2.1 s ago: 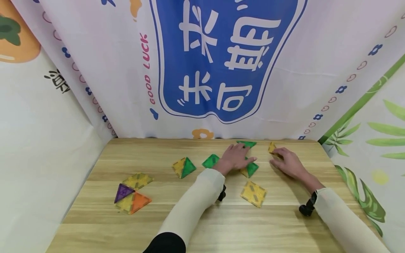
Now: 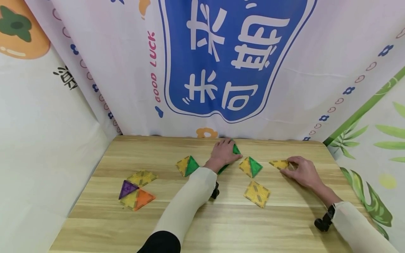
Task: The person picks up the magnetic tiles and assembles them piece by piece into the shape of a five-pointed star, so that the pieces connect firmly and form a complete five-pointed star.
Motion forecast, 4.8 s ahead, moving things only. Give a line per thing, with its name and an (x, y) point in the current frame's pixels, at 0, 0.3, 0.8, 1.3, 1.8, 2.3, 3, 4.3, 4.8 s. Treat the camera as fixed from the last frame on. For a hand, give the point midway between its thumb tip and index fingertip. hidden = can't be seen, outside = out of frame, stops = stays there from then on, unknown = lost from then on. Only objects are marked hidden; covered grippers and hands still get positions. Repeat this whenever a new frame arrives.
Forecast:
yellow triangular magnetic tile: (280, 164) (278, 162) (269, 155) (251, 150) (242, 152) (237, 153) stops
left hand: (233, 148) (232, 149) (231, 149) (226, 150) (224, 150) (225, 150) (217, 147) (153, 175) (138, 181)
right hand: (278, 165) (276, 162) (267, 156) (249, 150) (239, 151) (234, 151) (233, 154) (179, 218) (157, 223)

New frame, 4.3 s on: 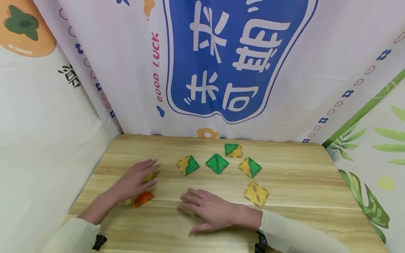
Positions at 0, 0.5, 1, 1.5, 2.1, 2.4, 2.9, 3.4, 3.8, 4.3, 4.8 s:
purple, orange and yellow five-tile assembly: (143, 195) (143, 195) (141, 188) (147, 194) (177, 203) (194, 202) (215, 199) stops
left hand: (154, 173) (139, 179) (138, 184) (145, 189) (171, 198) (185, 201) (199, 205) (199, 196) stops
right hand: (179, 216) (157, 221) (144, 219) (153, 222) (186, 226) (203, 222) (221, 203) (220, 196) (218, 197) stops

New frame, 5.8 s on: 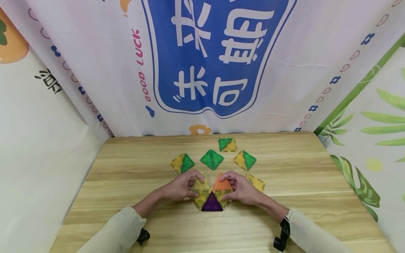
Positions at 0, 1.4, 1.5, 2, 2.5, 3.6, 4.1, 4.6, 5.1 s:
green two-tile diamond: (212, 160) (212, 160) (212, 160) (212, 159) (212, 160) (213, 161) (215, 167) (219, 175) (220, 178)
left hand: (195, 189) (203, 190) (203, 190) (200, 166) (201, 157) (202, 158) (205, 162) (210, 168) (211, 172)
right hand: (215, 190) (210, 191) (210, 190) (212, 164) (210, 160) (210, 161) (215, 168) (218, 175) (220, 179)

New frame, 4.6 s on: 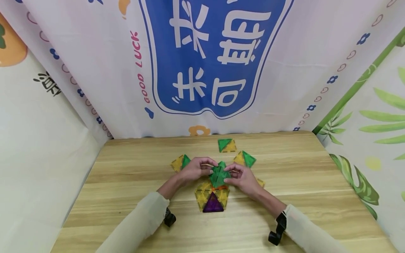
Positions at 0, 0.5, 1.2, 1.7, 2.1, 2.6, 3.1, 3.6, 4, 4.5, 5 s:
purple, orange and yellow five-tile assembly: (212, 196) (212, 196) (212, 196) (206, 197) (202, 198) stops
green two-tile diamond: (219, 175) (219, 178) (219, 179) (220, 185) (217, 188) stops
yellow and green two-tile diamond: (181, 162) (181, 162) (181, 162) (181, 162) (181, 162) (185, 165) (182, 165) (184, 165) (188, 165) (190, 165) (194, 163)
left hand: (210, 169) (211, 172) (205, 187) (200, 188) (195, 187) (178, 165) (170, 162) (173, 163) (176, 163) (180, 163) (184, 161)
right hand: (218, 176) (219, 179) (216, 177) (219, 183) (214, 182) (198, 163) (190, 161) (188, 163) (190, 163) (192, 164) (195, 162)

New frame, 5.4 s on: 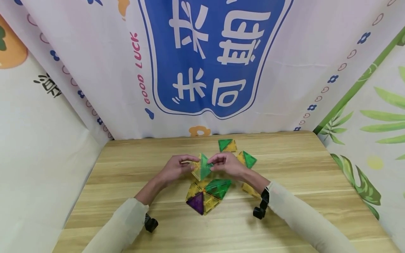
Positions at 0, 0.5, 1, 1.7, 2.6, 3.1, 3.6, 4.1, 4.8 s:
purple, orange and yellow five-tile assembly: (202, 197) (202, 197) (202, 197) (205, 201) (196, 185) stops
green two-tile diamond: (218, 188) (218, 188) (218, 188) (218, 188) (208, 193) stops
yellow and green two-tile diamond: (201, 167) (204, 174) (204, 176) (205, 177) (214, 177) stops
left hand: (192, 164) (194, 170) (194, 175) (197, 188) (194, 177) (206, 171) (234, 179) (241, 184) (242, 184)
right hand: (203, 167) (206, 173) (205, 175) (201, 172) (215, 174) (231, 173) (251, 180) (253, 187) (250, 189)

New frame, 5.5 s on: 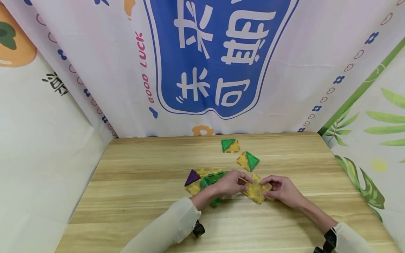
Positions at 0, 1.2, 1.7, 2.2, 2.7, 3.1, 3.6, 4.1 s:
purple, orange and yellow five-tile assembly: (195, 182) (195, 182) (195, 182) (195, 182) (195, 182) (195, 185) (197, 180) (207, 173)
green two-tile diamond: (210, 191) (210, 191) (210, 191) (210, 191) (210, 191) (210, 191) (207, 197) (200, 196)
yellow and green two-tile diamond: (214, 175) (214, 175) (214, 175) (214, 175) (214, 175) (214, 175) (219, 181) (218, 191)
yellow two-tile diamond: (256, 189) (213, 161) (202, 161) (201, 163) (202, 166) (203, 166) (209, 166) (222, 173)
left hand: (245, 186) (201, 157) (191, 156) (189, 161) (192, 164) (193, 174) (198, 176) (202, 176)
right hand: (255, 189) (214, 160) (202, 160) (201, 163) (201, 163) (197, 162) (203, 163) (222, 170)

